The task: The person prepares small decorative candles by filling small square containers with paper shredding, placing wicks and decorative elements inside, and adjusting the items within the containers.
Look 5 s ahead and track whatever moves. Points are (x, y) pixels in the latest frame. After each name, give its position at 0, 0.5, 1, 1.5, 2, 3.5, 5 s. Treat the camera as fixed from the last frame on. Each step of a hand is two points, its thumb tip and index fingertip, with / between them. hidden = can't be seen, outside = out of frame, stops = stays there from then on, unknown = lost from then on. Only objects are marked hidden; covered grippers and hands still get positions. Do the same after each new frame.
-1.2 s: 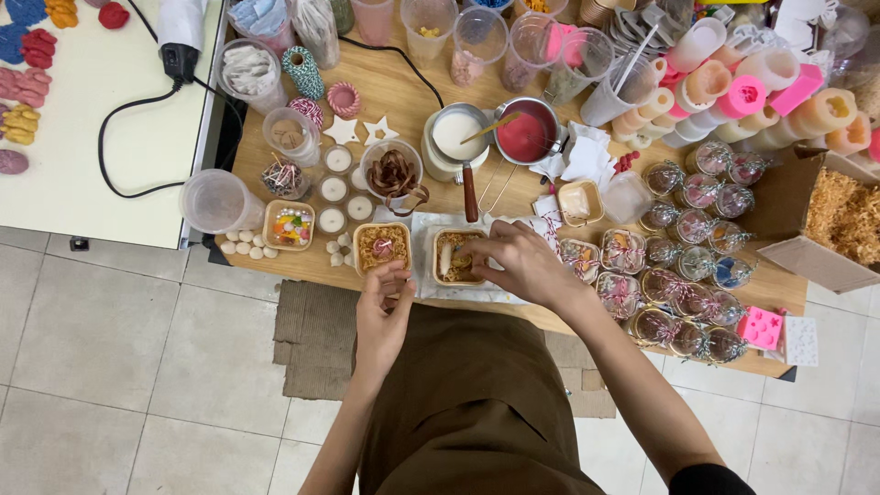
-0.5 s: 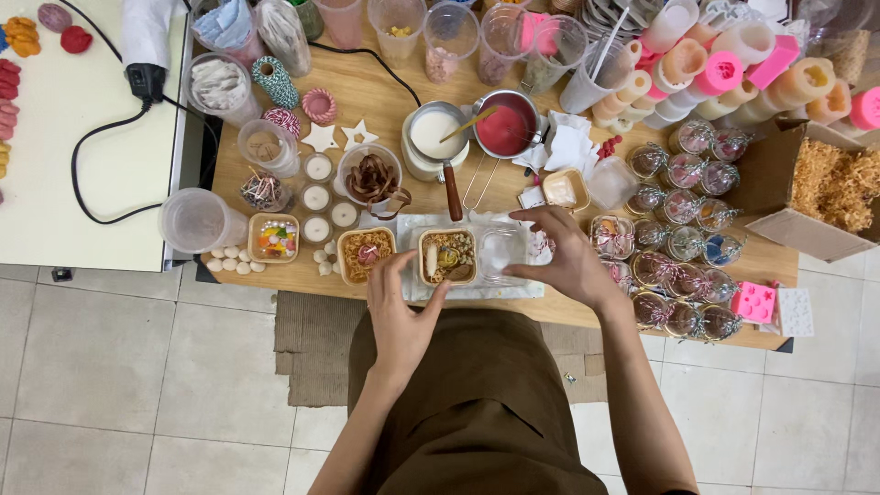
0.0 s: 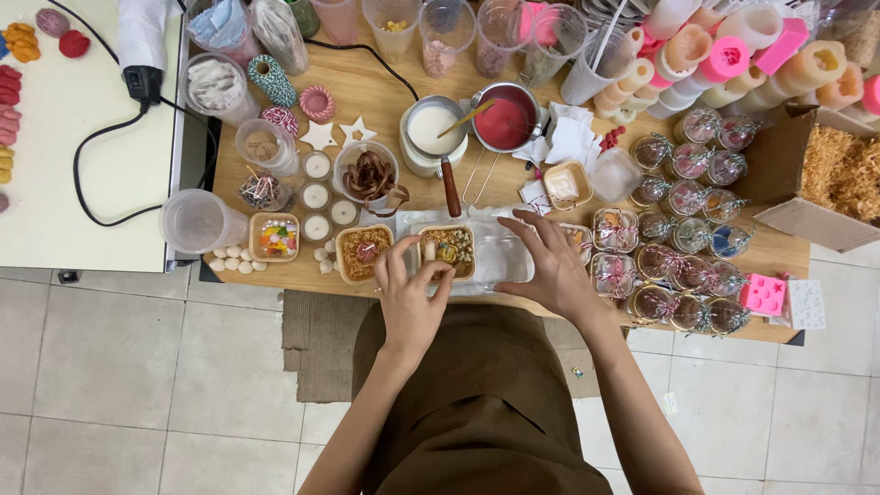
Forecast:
clear square plastic lid: (503, 253) (499, 257) (503, 254) (515, 246) (507, 247) hidden (468, 253)
left hand: (451, 274)/(444, 271) (442, 274)/(428, 265) (446, 274)/(441, 263) (442, 272)/(433, 264) (433, 248)/(426, 246) (417, 265)/(404, 249) (411, 257)/(404, 241)
right hand: (497, 289)/(504, 220) (494, 312)/(492, 230) (511, 293)/(512, 222) (509, 276)/(525, 208) (499, 272)/(506, 201) (437, 267)/(435, 256) (467, 280)/(484, 219)

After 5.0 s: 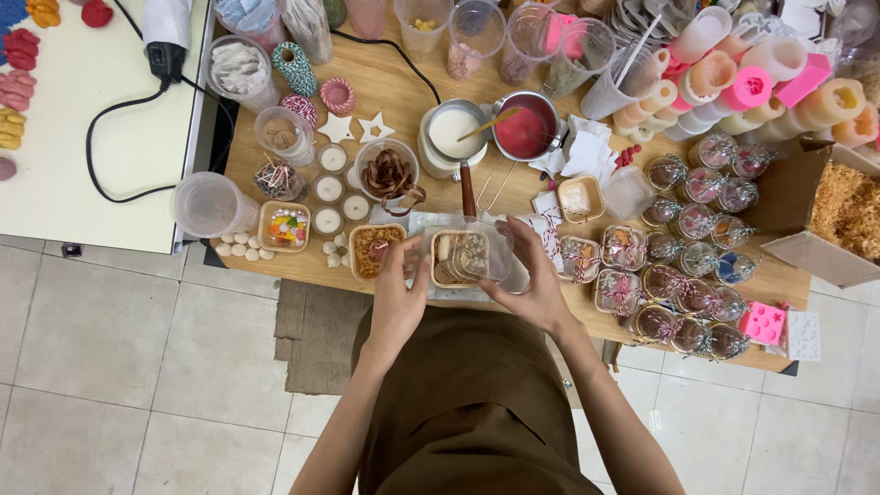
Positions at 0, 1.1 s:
clear square plastic lid: (487, 257) (460, 258)
left hand: (428, 256)/(423, 238) (432, 271)/(432, 253)
right hand: (483, 284)/(507, 225) (471, 292)/(468, 227)

